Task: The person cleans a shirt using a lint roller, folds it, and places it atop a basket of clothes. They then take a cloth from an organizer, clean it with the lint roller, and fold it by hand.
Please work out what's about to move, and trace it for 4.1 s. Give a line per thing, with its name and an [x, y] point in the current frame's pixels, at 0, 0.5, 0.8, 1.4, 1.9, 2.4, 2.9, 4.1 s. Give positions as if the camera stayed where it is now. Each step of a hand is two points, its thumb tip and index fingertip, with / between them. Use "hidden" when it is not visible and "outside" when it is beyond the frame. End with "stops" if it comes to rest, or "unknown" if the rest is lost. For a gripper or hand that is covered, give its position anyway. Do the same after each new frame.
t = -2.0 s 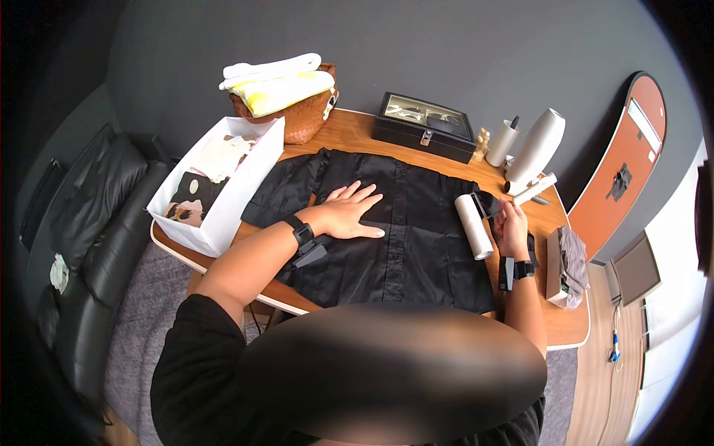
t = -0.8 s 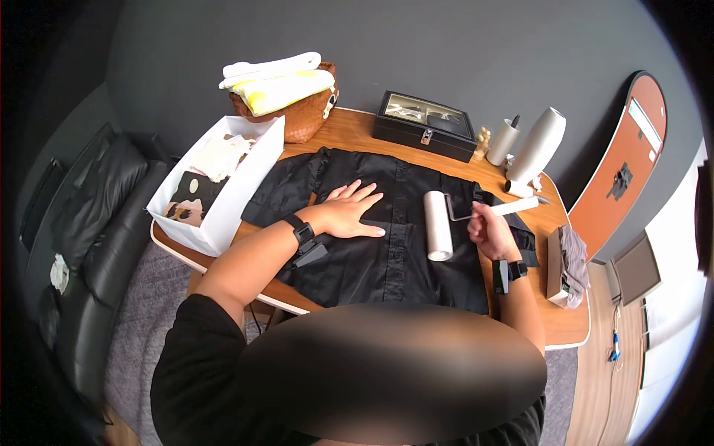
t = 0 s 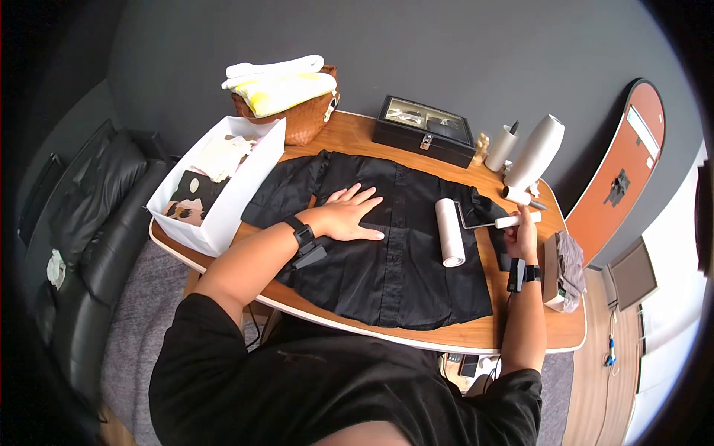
white lint roller: [450, 232] [425, 255] [468, 275] stops
right hand: [520, 203]/[513, 215] [502, 202]/[495, 216] [524, 200]/[518, 217] [504, 234]/[516, 222] [546, 207]/[548, 197] [537, 162]/[549, 148] [471, 201]/[473, 194] [556, 162]/[546, 156]

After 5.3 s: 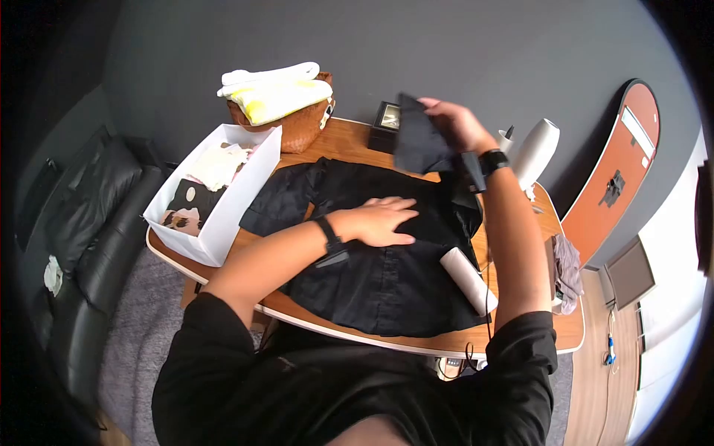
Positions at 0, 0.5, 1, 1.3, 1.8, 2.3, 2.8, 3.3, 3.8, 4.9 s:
left hand: [410, 241]/[413, 211] [454, 238]/[458, 220] [396, 189]/[388, 179] [395, 202]/[388, 190] [388, 204]/[380, 196] [377, 229]/[384, 202] [374, 235]/[379, 212] [364, 217]/[358, 209] [361, 218]/[359, 205] [314, 203]/[311, 184]
right hand: [432, 106]/[415, 103] [417, 151]/[409, 144] [457, 228]/[461, 211] [460, 202]/[458, 198] [452, 191]/[457, 192] [444, 232]/[445, 209] [451, 196]/[446, 188] [452, 190]/[453, 188] [447, 187]/[448, 187] [448, 236]/[445, 213]

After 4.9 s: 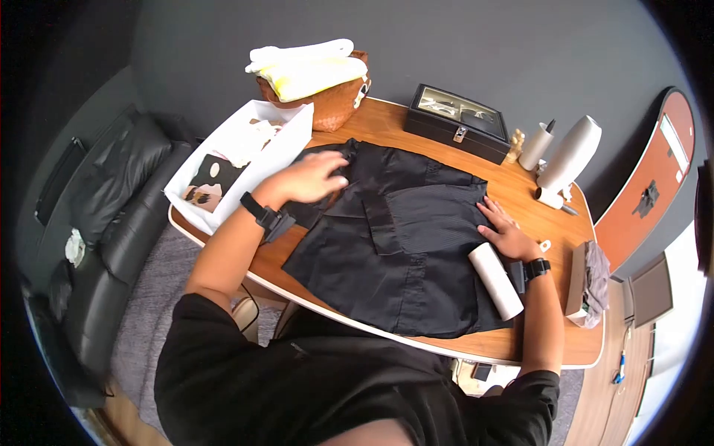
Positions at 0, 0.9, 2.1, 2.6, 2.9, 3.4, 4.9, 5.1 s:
left hand: [342, 184]/[341, 164] [329, 151]/[324, 154] [363, 165]/[355, 159] [341, 167]/[334, 170] [397, 160]/[400, 157] [388, 137]/[385, 148] [391, 187]/[390, 161] unknown

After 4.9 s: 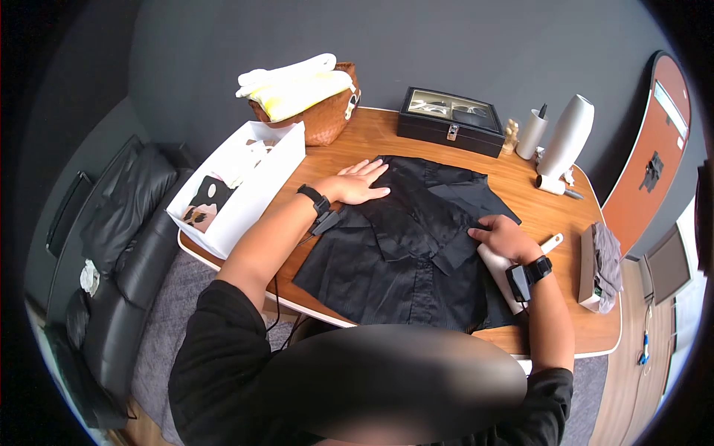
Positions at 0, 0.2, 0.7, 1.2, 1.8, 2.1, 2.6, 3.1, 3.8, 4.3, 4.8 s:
white lint roller: [500, 275] [500, 275] [500, 275] [500, 275] [521, 263] [518, 250] [446, 217] [451, 220] [469, 221] [441, 205] [430, 200]
right hand: [471, 233]/[480, 235] [476, 229]/[485, 233] [473, 234]/[484, 240] [482, 246]/[491, 224] [537, 256]/[533, 253] [535, 246]/[534, 243] [478, 219]/[479, 218] [510, 269]/[519, 263] [531, 251]/[533, 241] [516, 247]/[513, 228] [496, 252]/[490, 235]

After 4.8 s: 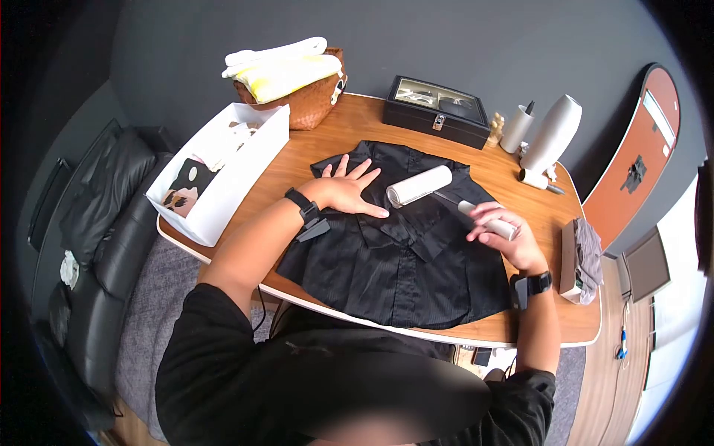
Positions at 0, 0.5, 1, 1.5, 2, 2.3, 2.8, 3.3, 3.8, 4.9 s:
white lint roller: [419, 186] [422, 191] [428, 171] [436, 176] [434, 162] [438, 172] [442, 176] [436, 161] [437, 154] [414, 192]
right hand: [482, 241]/[477, 224] [426, 277]/[430, 259] [433, 243]/[439, 232] [444, 240]/[450, 233] [449, 231]/[453, 224] [463, 232]/[466, 225] [467, 235]/[470, 224] [459, 232]/[459, 205] [475, 192]/[471, 185] [499, 218]/[489, 212]

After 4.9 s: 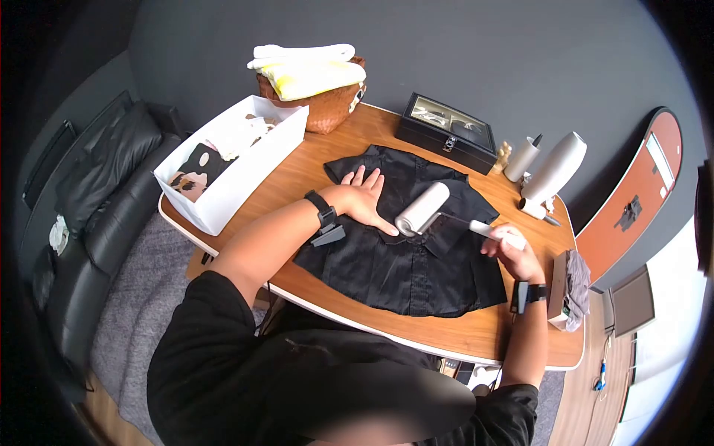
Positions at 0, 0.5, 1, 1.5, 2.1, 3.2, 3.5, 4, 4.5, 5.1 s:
white lint roller: [423, 209] [417, 205] [409, 187] [403, 183] [401, 180] [415, 195] [421, 200] [421, 205] [393, 196] [357, 171]
right hand: [500, 242]/[491, 235] [492, 241]/[481, 229] [455, 242]/[448, 222] [435, 264]/[440, 230] [435, 264]/[439, 234] [452, 244]/[451, 219] [448, 249]/[445, 220] [431, 264]/[435, 230] stops

